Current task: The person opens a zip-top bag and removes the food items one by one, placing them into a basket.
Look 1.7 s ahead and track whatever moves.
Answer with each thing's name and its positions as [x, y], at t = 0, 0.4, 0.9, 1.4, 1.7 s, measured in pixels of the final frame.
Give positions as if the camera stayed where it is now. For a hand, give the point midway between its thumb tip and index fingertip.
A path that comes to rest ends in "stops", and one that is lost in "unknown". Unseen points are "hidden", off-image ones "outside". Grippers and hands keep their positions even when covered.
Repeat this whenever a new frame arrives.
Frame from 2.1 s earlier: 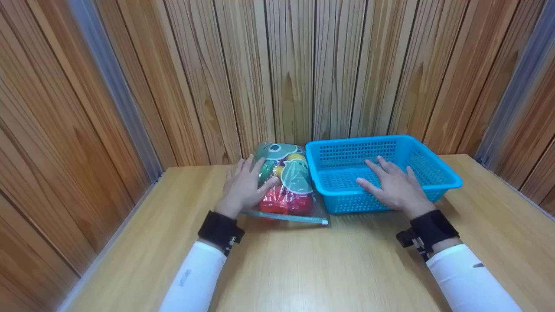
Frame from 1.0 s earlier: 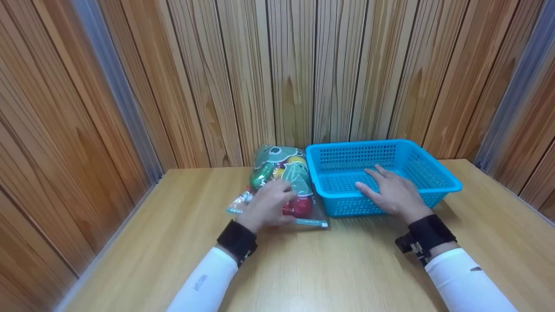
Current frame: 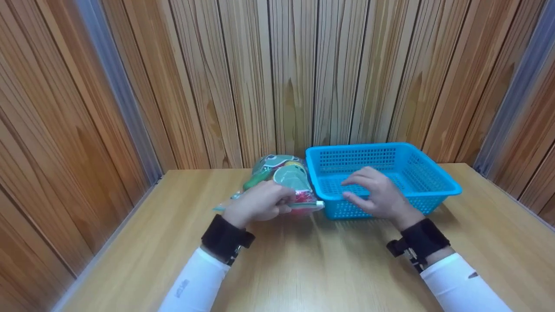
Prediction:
left hand: [297, 209] [304, 207] [321, 207] [303, 203] [284, 203]
right hand: [347, 190] [326, 203] [322, 206] [330, 198] [333, 192]

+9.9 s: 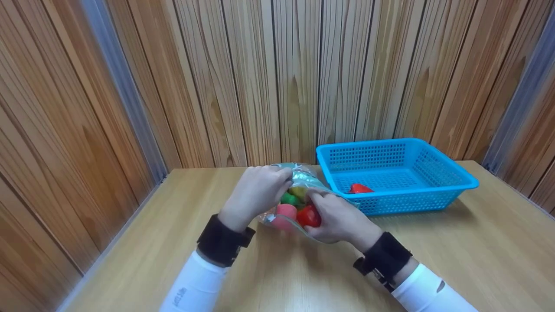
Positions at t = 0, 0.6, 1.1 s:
large red bell pepper: [309, 217] [306, 209] [329, 184]
right hand: [309, 218] [303, 212] [322, 187]

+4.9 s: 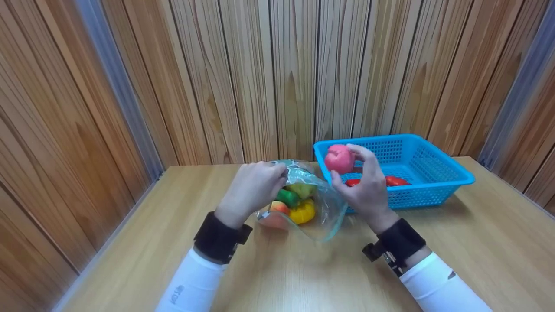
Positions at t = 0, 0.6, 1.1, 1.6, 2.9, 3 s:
pink peach: [339, 159] [346, 173] stops
right hand: [343, 164] [357, 174] [317, 198] [307, 214] [310, 203] [311, 201]

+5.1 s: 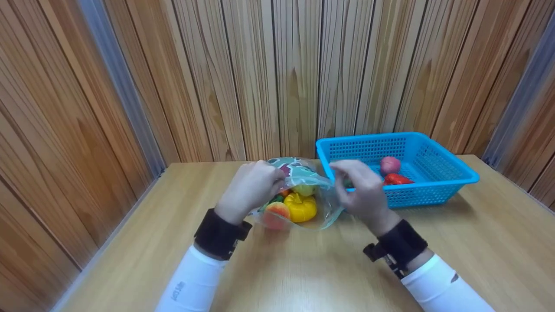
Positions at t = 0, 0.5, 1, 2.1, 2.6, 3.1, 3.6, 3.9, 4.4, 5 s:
red-yellow apple: [277, 216] [284, 219] [291, 221] [299, 217] [311, 201] [337, 171] [358, 163] [339, 164] stops
left hand: [290, 184] [303, 190] [308, 197] [295, 185] stops
right hand: [336, 170] [297, 218] [295, 224] [297, 221] [309, 202] [340, 168] [360, 161] [361, 173] [357, 165] [304, 212]

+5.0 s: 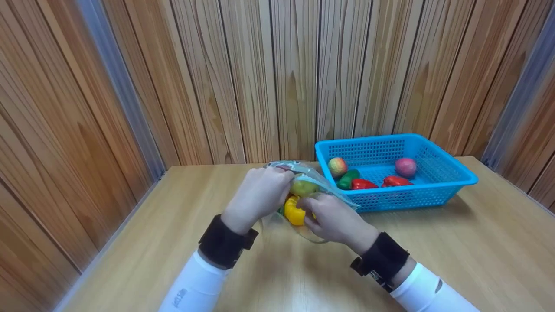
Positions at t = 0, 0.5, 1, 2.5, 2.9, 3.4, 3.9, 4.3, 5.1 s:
yellow pumpkin: [297, 211] [297, 210] [299, 213] [303, 202] [309, 186] [341, 163] [357, 174] [347, 174] [347, 173]
right hand: [303, 214] [302, 222] [301, 220] [315, 198] [329, 185] [358, 165] [370, 168] [362, 168] [362, 191]

